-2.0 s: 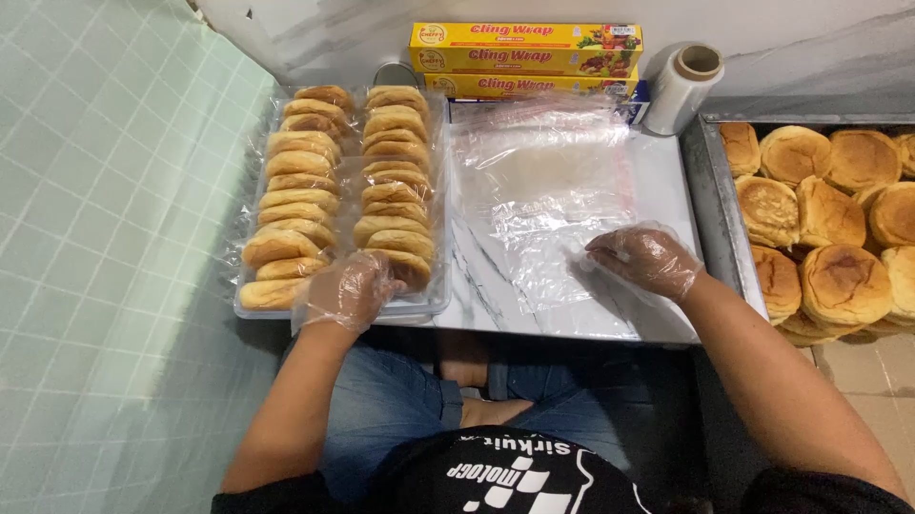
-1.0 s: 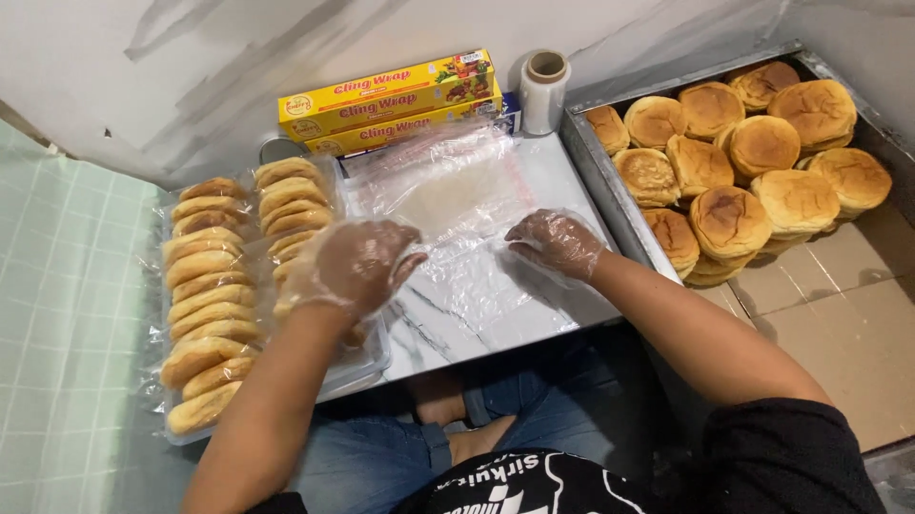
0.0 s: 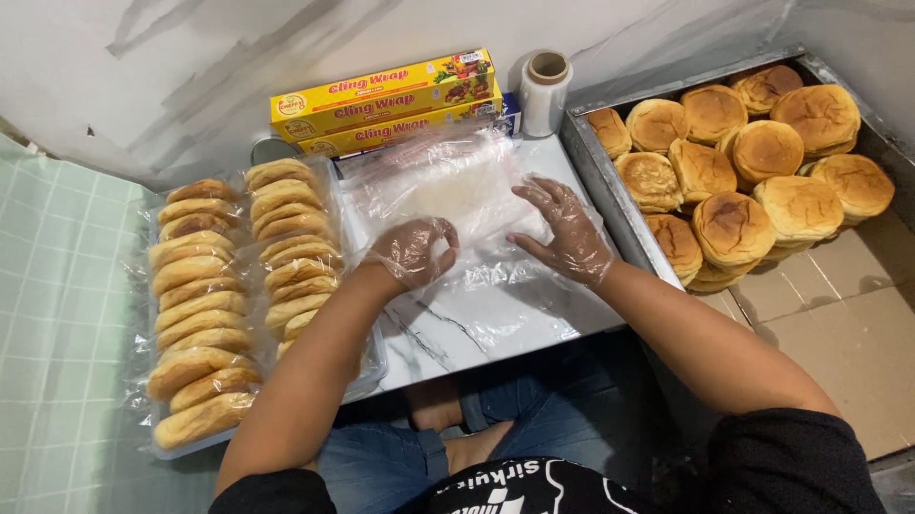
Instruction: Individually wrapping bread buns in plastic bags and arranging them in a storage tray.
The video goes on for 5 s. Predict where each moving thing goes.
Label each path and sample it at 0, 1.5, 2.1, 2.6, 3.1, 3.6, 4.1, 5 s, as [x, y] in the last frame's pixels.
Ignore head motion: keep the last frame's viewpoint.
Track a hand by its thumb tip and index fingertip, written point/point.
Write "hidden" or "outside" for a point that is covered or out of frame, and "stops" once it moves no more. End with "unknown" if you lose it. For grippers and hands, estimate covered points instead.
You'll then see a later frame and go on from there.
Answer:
round golden bread bun: [854, 184] [854, 184] [854, 184] [854, 184] [854, 184] [852, 174] [901, 121] [501, 219]
clear plastic bag: [486, 281] [474, 249] [477, 264] [465, 235] [474, 219] stops
left hand: [458, 248]/[450, 247] [475, 259]/[488, 256] [495, 283]/[507, 281] [461, 245]/[470, 242] [445, 244]/[466, 219] [444, 247]/[465, 217] [443, 247]/[465, 216] [451, 247]/[478, 220]
right hand: [508, 236]/[510, 187] [496, 266]/[493, 252] [495, 256]/[485, 226] [491, 289]/[476, 260] [877, 102]/[883, 92] [860, 189]/[892, 181] outside [533, 230]/[515, 207]

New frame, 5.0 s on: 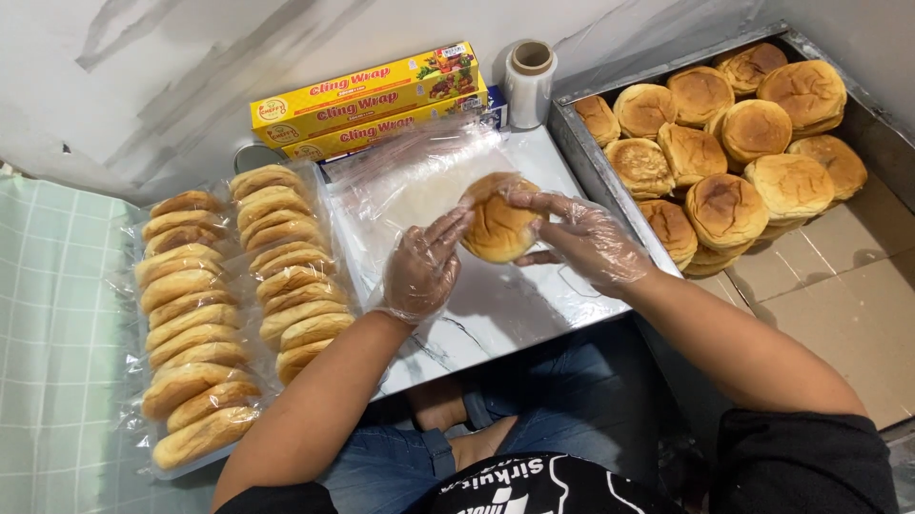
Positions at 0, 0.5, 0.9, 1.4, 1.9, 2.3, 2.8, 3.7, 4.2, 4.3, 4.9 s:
round golden bread bun: [499, 217] [468, 217] [473, 208] [473, 219] [472, 232] [477, 231] [460, 222] [468, 228] [509, 257] [507, 262] [484, 233]
clear plastic bag: [465, 221] [469, 225] [474, 220] [479, 229] [481, 236] [485, 235] [475, 228] [470, 234] [510, 253] [508, 256] [488, 227]
left hand: [448, 247]/[474, 219] [504, 302]/[527, 276] [429, 226]/[347, 206] [449, 230]/[430, 200] [462, 246]/[453, 211] [468, 248]/[458, 209] [459, 239]/[445, 205] [471, 239]/[463, 196] [468, 242]/[460, 213] [456, 230]/[462, 230] [439, 223]/[445, 220]
right hand: [531, 225]/[511, 203] [500, 238]/[492, 207] [503, 226]/[497, 204] [505, 241]/[508, 223] [511, 232]/[521, 219] [516, 255]/[505, 233] [502, 238]/[504, 205] [493, 238]/[491, 224] [520, 215]/[495, 213] [522, 214]/[496, 215] [525, 203]/[519, 196]

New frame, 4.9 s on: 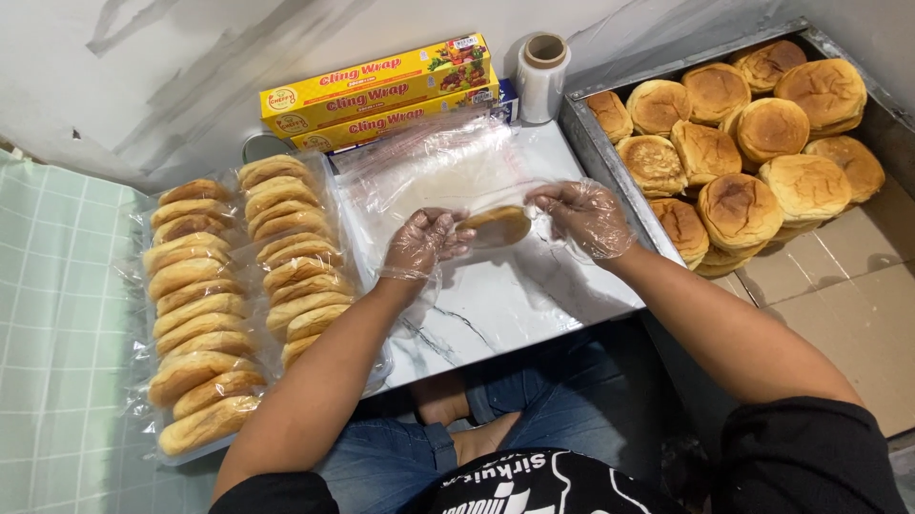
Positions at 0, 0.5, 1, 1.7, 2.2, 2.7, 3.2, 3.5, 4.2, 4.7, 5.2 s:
round golden bread bun: [495, 227] [500, 237] [500, 261] [491, 255] [484, 256] [497, 224] [484, 262] [488, 266] [492, 283] [479, 241] [402, 250]
clear plastic bag: [497, 221] [500, 230] [500, 261] [491, 258] [486, 259] [497, 234] [485, 267] [489, 270] [492, 288] [479, 247] [403, 251]
left hand: [448, 216]/[454, 213] [469, 229]/[457, 241] [468, 277]/[457, 285] [462, 281]/[457, 292] [449, 262]/[448, 238] [476, 249]/[453, 209] [485, 267]/[480, 247] [497, 272]/[487, 254] [494, 289]/[486, 270] [489, 260]/[489, 207] [428, 269]/[409, 223]
right hand: [536, 198]/[529, 191] [530, 207]/[536, 227] [530, 257]/[543, 269] [502, 308]/[486, 280] [482, 267]/[463, 247] [527, 224]/[514, 204] [504, 249]/[504, 226] [525, 212]/[527, 215] [549, 195]/[543, 174] [496, 259]/[498, 218] [553, 196]/[534, 178]

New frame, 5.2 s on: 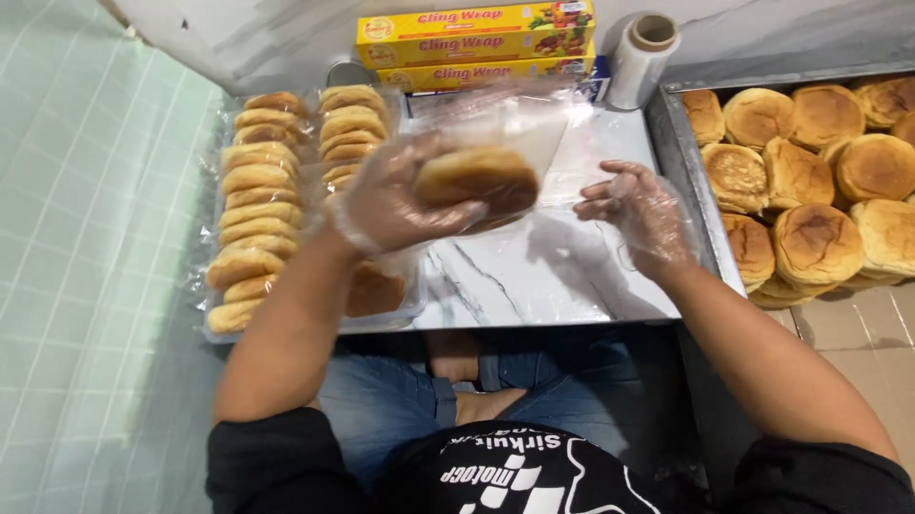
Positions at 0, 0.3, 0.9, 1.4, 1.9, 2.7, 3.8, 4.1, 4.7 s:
round golden bread bun: [478, 184] [357, 247] [373, 290] [368, 294] stops
clear plastic bag: [480, 184] [365, 247] [378, 291] [374, 295] stops
left hand: [487, 219]/[480, 170] [350, 281]/[352, 250] [363, 320]/[354, 292] [371, 308]/[371, 284] [372, 305]/[366, 280] [413, 299]/[382, 232] [394, 168]/[354, 137] [404, 120]/[356, 100] [411, 138]/[355, 106]
right hand: [623, 181]/[607, 161] [612, 184]/[596, 174] [592, 191]/[584, 184] [587, 193]/[581, 186] [588, 193]/[582, 188] [587, 192]/[582, 189] [575, 204]/[570, 198] [575, 209]/[570, 199] [562, 225]/[557, 214]

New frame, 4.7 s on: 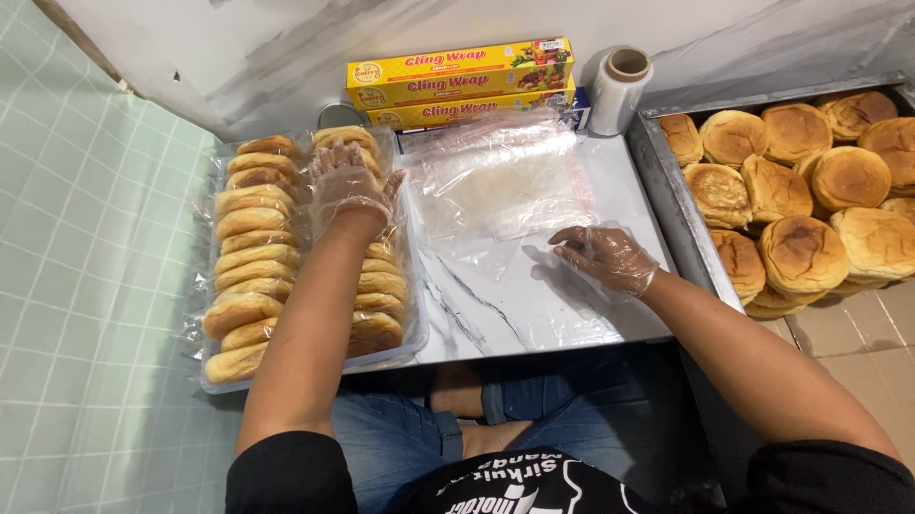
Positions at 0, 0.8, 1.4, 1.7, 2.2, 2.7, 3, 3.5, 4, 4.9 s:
round golden bread bun: [370, 334] [370, 334] [370, 334] [370, 334] [358, 325] [365, 317] [340, 328] stops
clear plastic bag: [373, 334] [373, 334] [373, 334] [373, 334] [360, 325] [367, 317] [342, 330] stops
wrapped bun with browned top: [375, 306] [375, 306] [375, 306] [375, 306] [375, 306] [331, 306] [234, 345] stops
left hand: [403, 175]/[347, 147] [350, 179]/[347, 119] [361, 381]/[339, 354] [344, 363]/[332, 361] [328, 364]/[317, 378] [337, 363]/[338, 360] [299, 387]/[284, 385] [266, 393]/[246, 384] [264, 383]/[234, 376] [287, 389]/[261, 383]
right hand: [557, 251]/[550, 240] [562, 248]/[558, 236] [465, 337]/[449, 318] [328, 377]/[321, 354] [302, 359]/[364, 376] [315, 334]/[366, 342] [314, 388]/[330, 368] [239, 419]/[283, 398] [227, 400]/[288, 399] [183, 361]/[253, 376]

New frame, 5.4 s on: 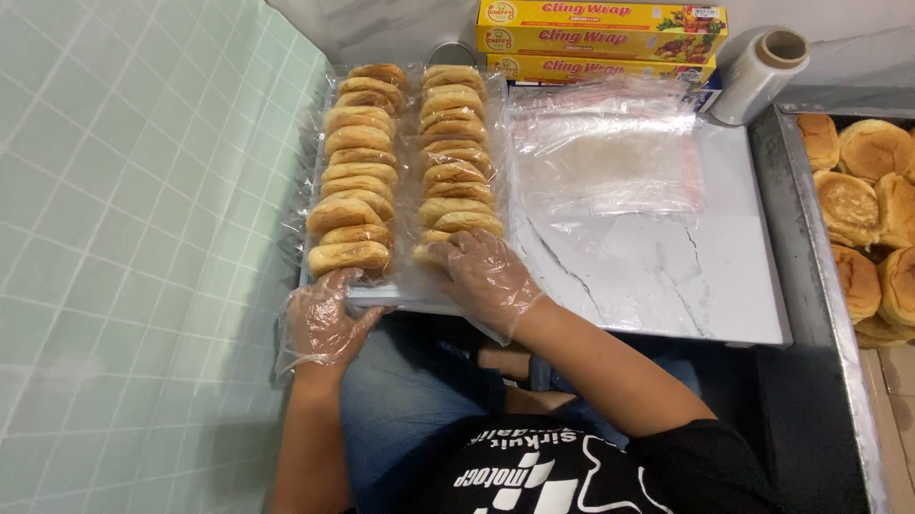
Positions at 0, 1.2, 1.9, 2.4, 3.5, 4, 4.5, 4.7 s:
round golden bread bun: [445, 257] [449, 274] [448, 259] [448, 249] [456, 241] [456, 241] hidden hidden
clear plastic bag: [445, 258] [450, 275] [449, 261] [448, 252] [457, 243] [457, 243] hidden hidden
wrapped pale golden bun: [347, 257] [346, 264] [344, 282] stops
left hand: [387, 306]/[358, 271] [301, 276]/[289, 251] [326, 284]/[264, 270] [449, 299]/[429, 299] [469, 289]/[470, 272] [525, 286]/[535, 270] [571, 237]/[560, 234] [580, 189]/[563, 188]
right hand: [443, 291]/[442, 253] [313, 327]/[296, 279] [358, 251]/[353, 180] [464, 253]/[460, 233] [489, 287]/[510, 285] [798, 239]/[803, 231] [679, 242]/[675, 239] [638, 255]/[634, 255]

